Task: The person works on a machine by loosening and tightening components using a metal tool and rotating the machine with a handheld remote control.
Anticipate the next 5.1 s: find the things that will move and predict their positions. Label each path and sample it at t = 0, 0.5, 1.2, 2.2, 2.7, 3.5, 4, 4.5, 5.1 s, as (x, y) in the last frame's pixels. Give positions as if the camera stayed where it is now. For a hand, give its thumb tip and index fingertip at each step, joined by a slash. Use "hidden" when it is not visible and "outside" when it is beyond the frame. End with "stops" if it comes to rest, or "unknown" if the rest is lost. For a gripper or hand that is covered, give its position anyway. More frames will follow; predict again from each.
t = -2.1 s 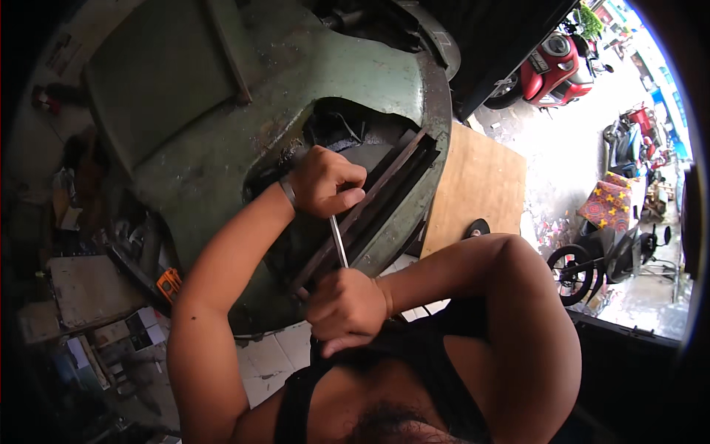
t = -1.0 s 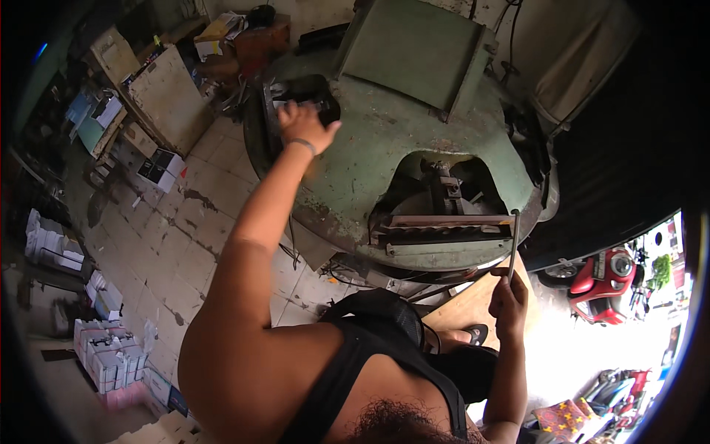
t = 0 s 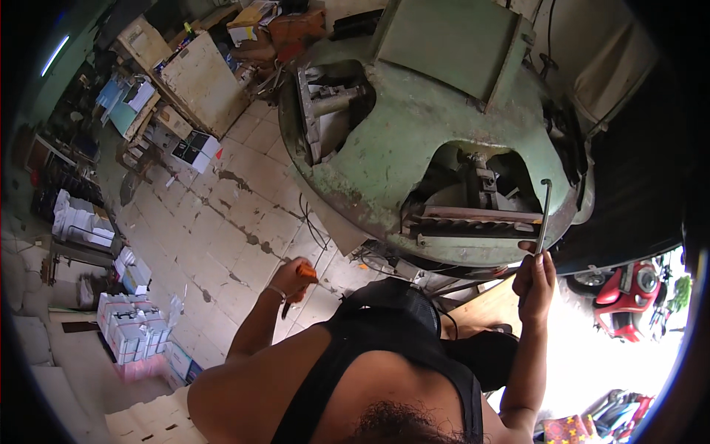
long metal hex key: (545, 216) (525, 211) (529, 215) (531, 215) (528, 217) (471, 235) (492, 247) (512, 235) (521, 242)
orange wired remote control: (305, 274) (293, 316) (296, 310) (299, 304) (298, 310) (287, 308) (293, 306) (292, 306) (292, 299)
left hand: (319, 282)/(311, 270) (308, 309)/(301, 304) (310, 301)/(303, 295) (313, 296)/(307, 289) (312, 300)/(306, 292) (301, 299)/(296, 290) (307, 297)/(302, 289) (306, 298)/(301, 290) (303, 297)/(296, 281)
right hand: (540, 253)/(523, 246) (522, 246)/(507, 237) (516, 251)/(508, 239) (519, 247)/(511, 238) (517, 252)/(509, 242) (470, 269)/(466, 261) (484, 272)/(484, 260) (497, 267)/(501, 255) (506, 261)/(509, 253)

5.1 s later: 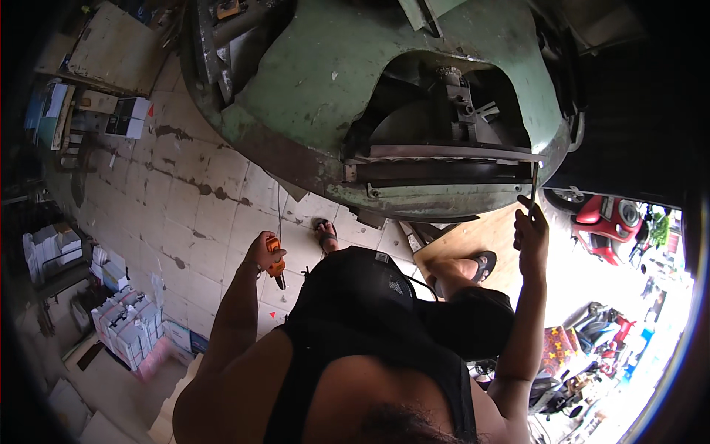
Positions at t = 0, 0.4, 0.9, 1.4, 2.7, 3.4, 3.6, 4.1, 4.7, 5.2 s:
long metal hex key: (534, 191) (535, 190) (534, 190) (536, 188) (541, 224) (505, 165) (493, 139) (487, 138) (490, 148) (494, 162)
orange wired remote control: (274, 256) (272, 258) (281, 260) (276, 259) (244, 80) (242, 73) stops
left hand: (286, 254)/(273, 237) (285, 251)/(270, 237) (292, 252)/(279, 240) (288, 252)/(276, 239) (267, 46)/(250, 39) (435, 77)/(447, 61) (472, 99)/(489, 91) (475, 103)/(481, 98) (483, 121)/(480, 108) (485, 114)/(481, 105)
right hand: (519, 213)/(519, 200) (520, 213)/(519, 201) (528, 210)/(520, 201) (531, 212)/(521, 201) (523, 246)/(521, 234) (503, 207)/(514, 185) (492, 181)/(503, 160) (487, 179)/(497, 160) (463, 209)/(478, 192) (423, 256)/(427, 249)

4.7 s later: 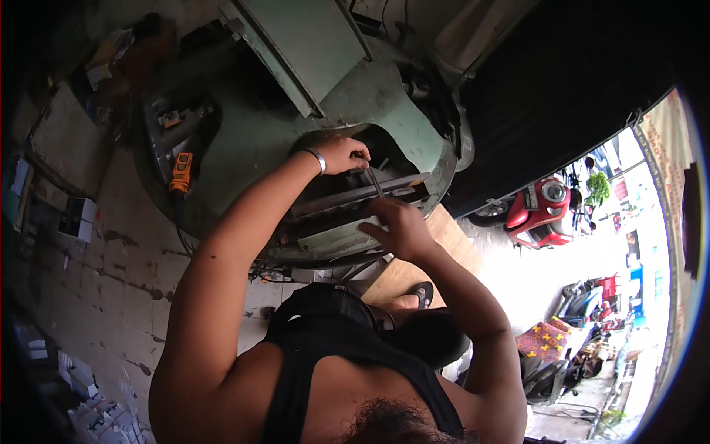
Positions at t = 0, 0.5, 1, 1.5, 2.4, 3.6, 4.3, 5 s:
long metal hex key: (375, 183) (389, 195) (393, 136) (375, 129) (496, 224) (488, 219) (428, 132) (394, 131)
left hand: (368, 167)/(365, 158) (369, 161)/(366, 155) (375, 155)/(363, 152) (356, 162)/(361, 147) (358, 161)/(351, 149) (342, 137)/(321, 134) (292, 135)/(278, 131) (296, 137)/(283, 133)
right hand: (363, 232)/(371, 215) (348, 283)/(351, 278) (395, 228)/(406, 223) (394, 126)/(391, 122) (499, 222)/(497, 218) (487, 215)/(493, 207) (425, 123)/(443, 118) (387, 126)/(404, 121)

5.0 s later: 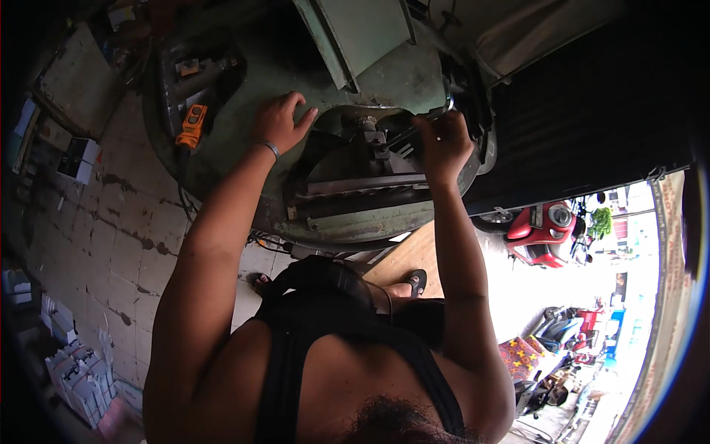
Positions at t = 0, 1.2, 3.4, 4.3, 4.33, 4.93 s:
long metal hex key: (422, 125) (419, 122) (451, 136) (393, 102) (394, 103) (405, 105)
left hand: (314, 110)/(301, 103) (315, 108)/(302, 101) (413, 102)/(413, 89) (402, 112)/(404, 103) stops
right hand: (416, 118)/(435, 117) (432, 142)/(433, 134) (475, 163)/(481, 158) (406, 104)/(411, 101) (406, 105)/(411, 102) (406, 68)/(417, 55)

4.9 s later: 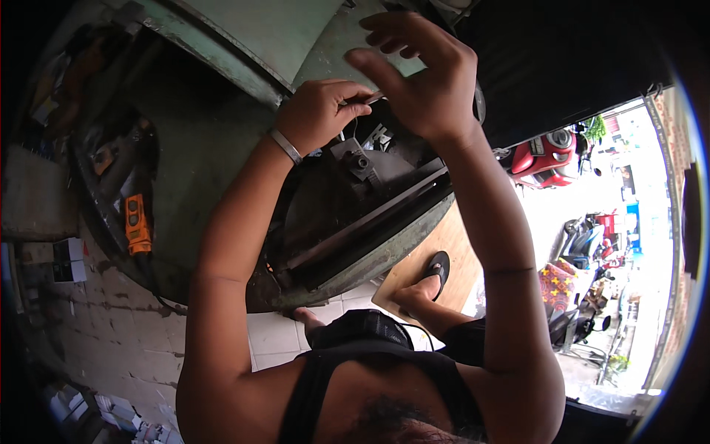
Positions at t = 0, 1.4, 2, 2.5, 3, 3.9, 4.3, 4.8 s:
long metal hex key: (372, 98) (396, 92) (379, 78) (363, 72) (356, 74) (379, 49) (383, 54) (388, 61)
left hand: (368, 110)/(369, 95) (368, 109)/(369, 94) (364, 104)/(362, 93) (360, 101)/(357, 89) (361, 99)/(357, 89) (367, 88)/(361, 78) (367, 93)/(362, 81) (367, 99)/(364, 84)
right hand: (359, 56)/(370, 28) (483, 103)/(462, 4) (444, 76)/outside (413, 35)/outside (391, 59)/outside (360, 174)/(369, 135) (357, 171)/(375, 136) (351, 172)/(379, 135)

